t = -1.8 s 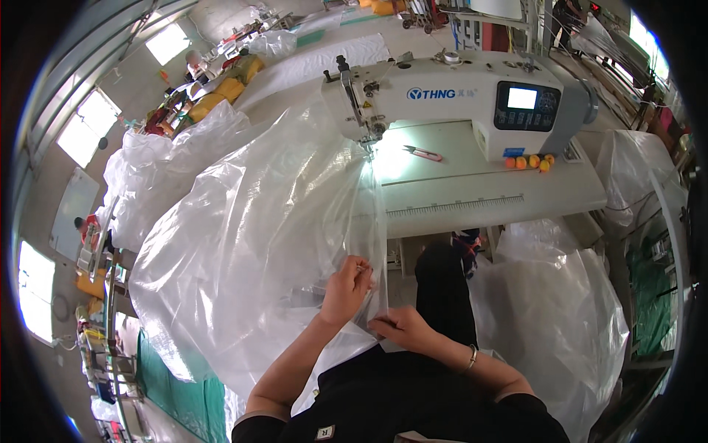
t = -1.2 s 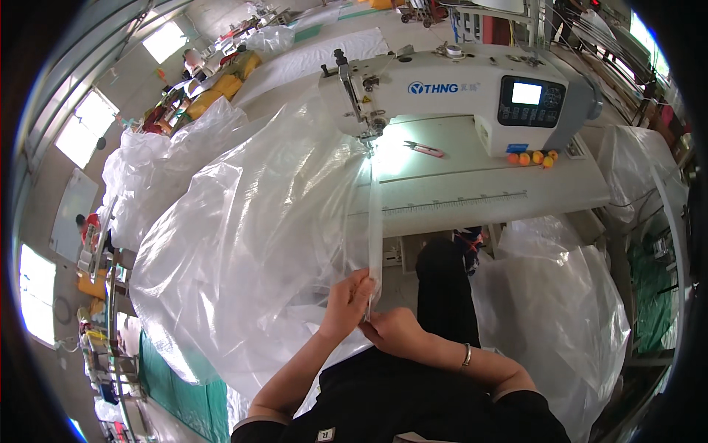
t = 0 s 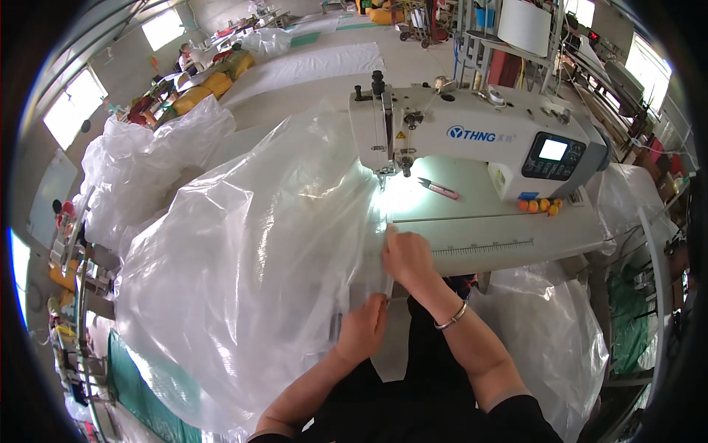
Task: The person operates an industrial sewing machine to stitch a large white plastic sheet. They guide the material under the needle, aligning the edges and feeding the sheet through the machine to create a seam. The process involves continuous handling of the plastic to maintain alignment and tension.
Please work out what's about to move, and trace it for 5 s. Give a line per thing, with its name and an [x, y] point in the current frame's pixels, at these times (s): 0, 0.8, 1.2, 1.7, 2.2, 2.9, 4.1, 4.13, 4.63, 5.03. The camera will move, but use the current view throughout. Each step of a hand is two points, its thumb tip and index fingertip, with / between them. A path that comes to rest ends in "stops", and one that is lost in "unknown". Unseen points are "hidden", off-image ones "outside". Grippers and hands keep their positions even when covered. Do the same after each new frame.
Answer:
large translucent white plastic sheet: [252, 271] [254, 254] [256, 237] [257, 230] [255, 229] [255, 219] [272, 235] [265, 238] [268, 277] [268, 304]
left hand: [384, 306]/[384, 301] [381, 263]/[390, 247] [378, 238]/[388, 230] [379, 226]/[381, 209] [379, 227]/[383, 212] [375, 208]/[379, 201] [229, 97]/[235, 83] [217, 117]/[226, 98] [254, 316]/[248, 306] [276, 351]/[276, 349]
right hand: [391, 245]/[395, 235] [396, 253]/[398, 251] [388, 255]/[392, 252] [388, 251]/[391, 247] [392, 233]/[397, 225] [386, 216]/[388, 211] [381, 204]/[383, 195] [382, 206]/[384, 196] [404, 196]/[404, 194] [407, 198]/[413, 186]

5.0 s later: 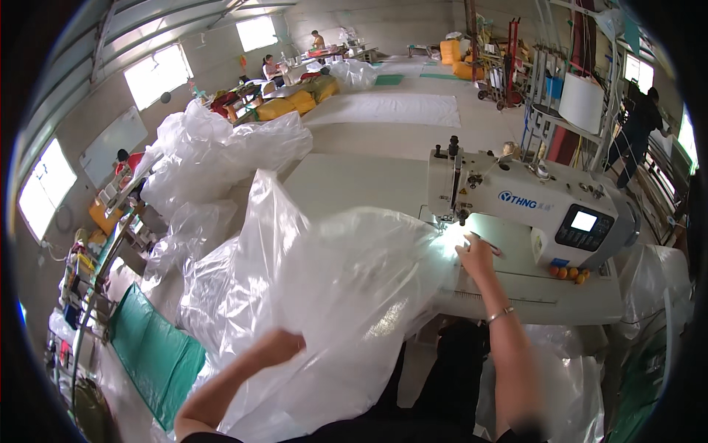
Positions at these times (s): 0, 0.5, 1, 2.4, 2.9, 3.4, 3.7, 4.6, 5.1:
large translucent white plastic sheet: [315, 305] [306, 278] [324, 283] [297, 261] [299, 261] [321, 268] [321, 278] [325, 288] [337, 292]
left hand: [307, 345]/[308, 344] [253, 326]/[255, 314] [335, 335]/[330, 307] [277, 342]/[276, 334] [340, 221]/[332, 218] [331, 396]/[334, 364] [354, 380]/[356, 358] [381, 393]/[390, 381] [423, 296]/[426, 273]
right hand: [459, 248]/[466, 238] [398, 304]/[400, 294] [415, 353]/[411, 362] [377, 375]/[383, 380] [354, 288]/[350, 259] [333, 391]/[326, 369] [402, 346]/[413, 340] [402, 340]/[389, 340] [429, 350]/[428, 335]

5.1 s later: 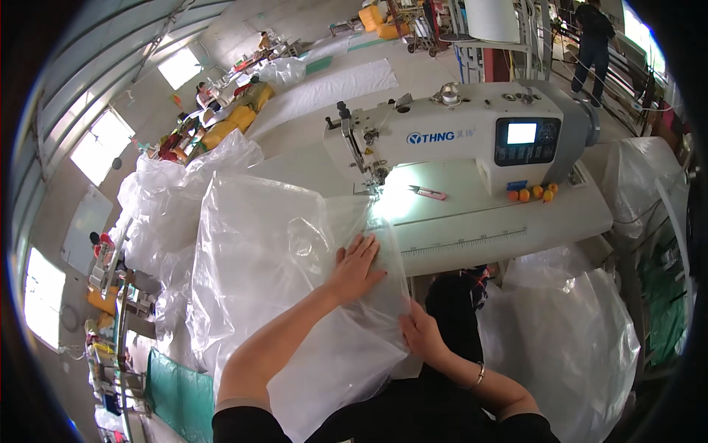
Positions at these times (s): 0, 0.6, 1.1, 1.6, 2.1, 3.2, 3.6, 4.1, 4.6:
left hand: [380, 266]/[375, 242] [381, 218]/[383, 209] [381, 218]/[386, 207] [379, 223]/[385, 211] [375, 222]/[382, 201] [375, 225]/[375, 211] [331, 377]/[337, 350] [358, 376]/[348, 357] [338, 377]/[328, 357]
right hand: [400, 318]/[396, 304] [408, 264]/[412, 265] [394, 209]/[399, 207] [389, 217]/[390, 212] [392, 220]/[392, 219] [379, 240]/[382, 241] [379, 222]/[381, 216] [389, 291]/[394, 283] [372, 299]/[366, 286]

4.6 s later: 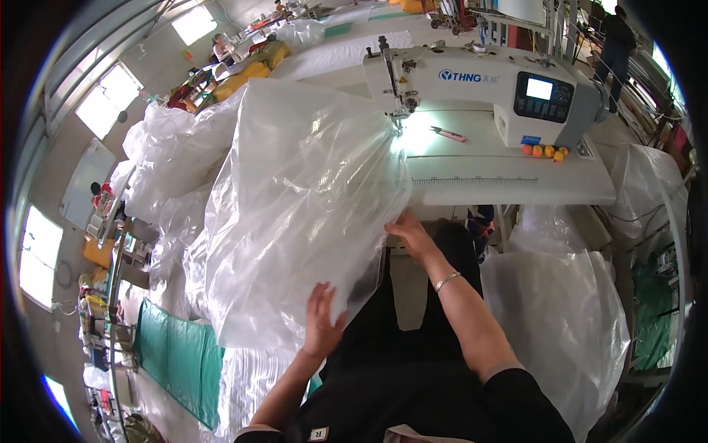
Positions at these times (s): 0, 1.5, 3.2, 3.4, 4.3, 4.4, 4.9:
large translucent white plastic sheet: [299, 216] [296, 226] [309, 206] [308, 206] [303, 198] stops
left hand: [341, 314]/[335, 289] [349, 285]/[346, 266] [390, 317]/[385, 315] [390, 315]/[384, 313] [401, 245]/[396, 247] [404, 244]/[401, 244] [396, 201]/[403, 187]
right hand: [385, 232]/[380, 219] [382, 354]/[383, 355] [410, 187]/[415, 185] [406, 183]/[411, 177] [405, 168]/[408, 167] [407, 189]/[409, 183] [400, 223]/[404, 202]

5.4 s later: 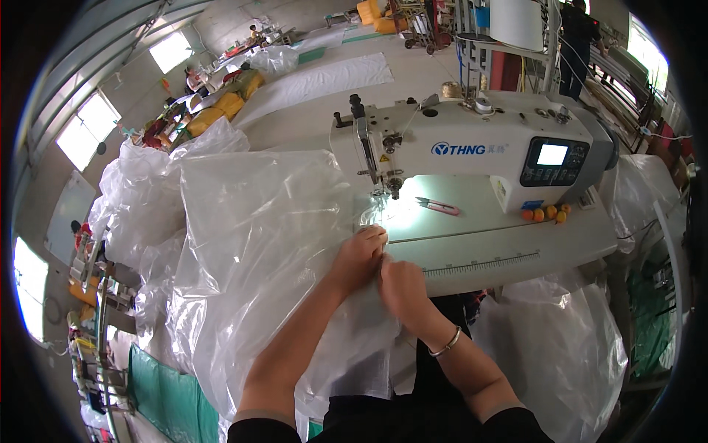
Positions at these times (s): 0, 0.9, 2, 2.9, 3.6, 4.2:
large translucent white plastic sheet: [274, 282] [289, 274] [277, 245] [268, 272] [257, 266] [260, 285]
left hand: [380, 245]/[386, 239] [242, 244]/[226, 225] [222, 311]/[201, 300] [273, 313]/[265, 279] [332, 373]/[322, 348] [301, 402]/[290, 391]
right hand: [384, 272]/[387, 267] [402, 313]/[399, 308] [365, 343]/[351, 341] [360, 409]/[350, 403] [380, 386]/[376, 384] [361, 425]/[363, 429]

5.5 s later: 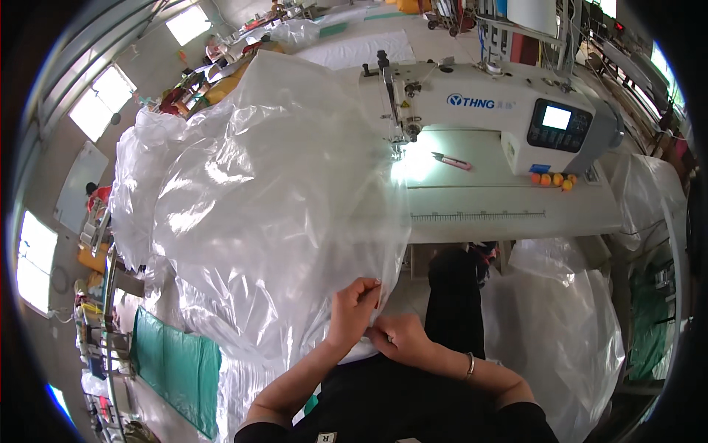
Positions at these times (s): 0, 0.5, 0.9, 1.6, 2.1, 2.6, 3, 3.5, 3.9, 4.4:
large translucent white plastic sheet: [282, 216] [255, 231] [261, 226] [277, 207] [277, 195] [283, 204] [284, 197] [283, 200] [281, 210] [280, 216]
left hand: [376, 288]/[377, 287] [368, 276]/[365, 275] [405, 290]/[407, 283] [389, 301]/[392, 294] [386, 265]/[387, 259] [401, 248]/[404, 243] [399, 225]/[404, 214] [394, 215]/[397, 192] [409, 286]/[408, 266] [416, 286]/[412, 285]
right hand: [370, 333]/[381, 335] [408, 255]/[404, 256] [345, 282]/[338, 286] [404, 212]/[409, 205] [403, 193]/[408, 189] [409, 217]/[412, 213] [407, 249]/[404, 230] [393, 257]/[390, 253] [400, 320]/[405, 319] [417, 230]/[425, 219]

